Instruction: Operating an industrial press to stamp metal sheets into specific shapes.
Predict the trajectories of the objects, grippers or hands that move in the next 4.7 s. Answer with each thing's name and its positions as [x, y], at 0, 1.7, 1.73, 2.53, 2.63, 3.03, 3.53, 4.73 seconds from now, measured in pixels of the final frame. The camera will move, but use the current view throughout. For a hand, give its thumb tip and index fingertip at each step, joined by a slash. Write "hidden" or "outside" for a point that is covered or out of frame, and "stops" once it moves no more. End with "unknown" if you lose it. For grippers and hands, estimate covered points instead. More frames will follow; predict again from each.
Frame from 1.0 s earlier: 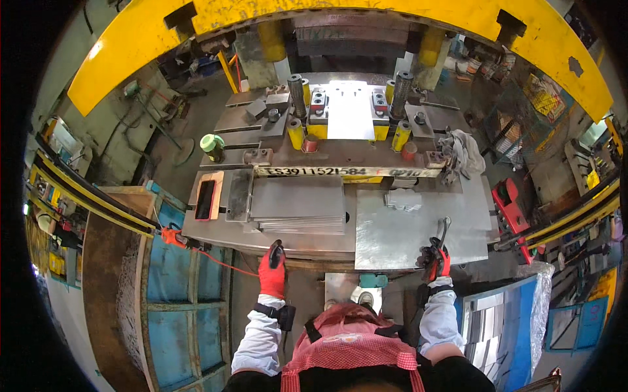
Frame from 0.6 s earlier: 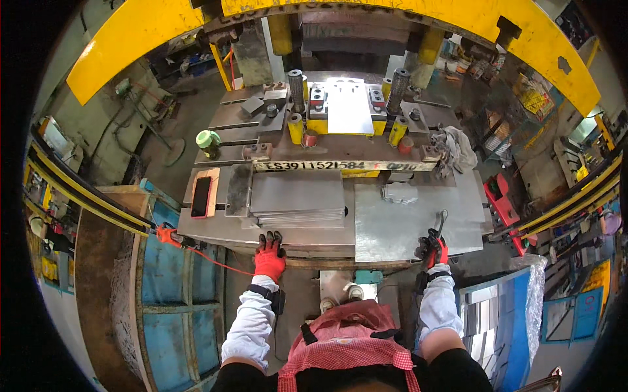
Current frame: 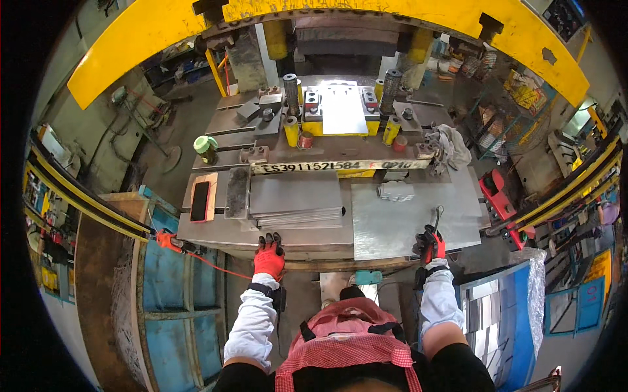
metal sheet: [343, 108] [343, 108] [343, 108] [344, 110] [344, 110] [308, 128] [341, 214] [346, 119]
metal pick-up wand: [436, 224] [439, 212] [437, 202] [419, 163] [427, 190] [426, 197] [366, 212] [430, 185]
small stamped metal plate: hidden hidden hidden [392, 140] [403, 171] [398, 190] stops
left hand: [283, 252]/[277, 238] [282, 251]/[276, 238] [282, 254]/[274, 240] [338, 128]/[350, 127] [338, 125]/[347, 124] [293, 164]/[291, 161] [300, 187]/[309, 177] [333, 150]/[347, 148]
right hand: [431, 232]/[429, 227] [428, 227]/[434, 212] [427, 224]/[433, 206] [424, 183]/[417, 174] [433, 210]/[424, 199] [430, 219]/[425, 208] [392, 238]/[377, 205] [417, 201]/[423, 188]

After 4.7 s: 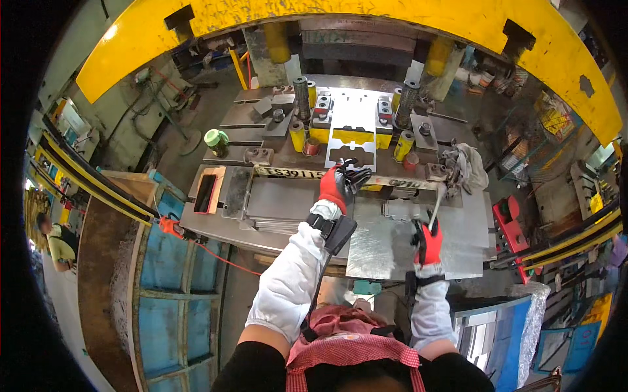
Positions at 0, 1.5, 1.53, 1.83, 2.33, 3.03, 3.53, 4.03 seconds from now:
metal sheet: [353, 129] [352, 130] [352, 130] [353, 130] [354, 130] [352, 131] [348, 154] [186, 287]
metal pick-up wand: [436, 209] [450, 245] [450, 246] [451, 247] [451, 246] [442, 215] [371, 121] [420, 227]
small stamped metal plate: hidden hidden hidden hidden hidden hidden [356, 108] [402, 208]
left hand: [337, 160]/[352, 160] [341, 158]/[355, 158] [341, 158]/[354, 158] [346, 160]/[358, 158] [342, 157]/[358, 158] [338, 157]/[348, 157] [338, 195]/[341, 192] [196, 309]/[193, 306]
right hand: [420, 224]/[429, 211] [441, 250]/[444, 244] [441, 250]/[444, 244] [442, 250]/[444, 245] [441, 249]/[445, 244] [426, 235]/[435, 222] [374, 140]/[371, 143] [423, 247]/[418, 237]

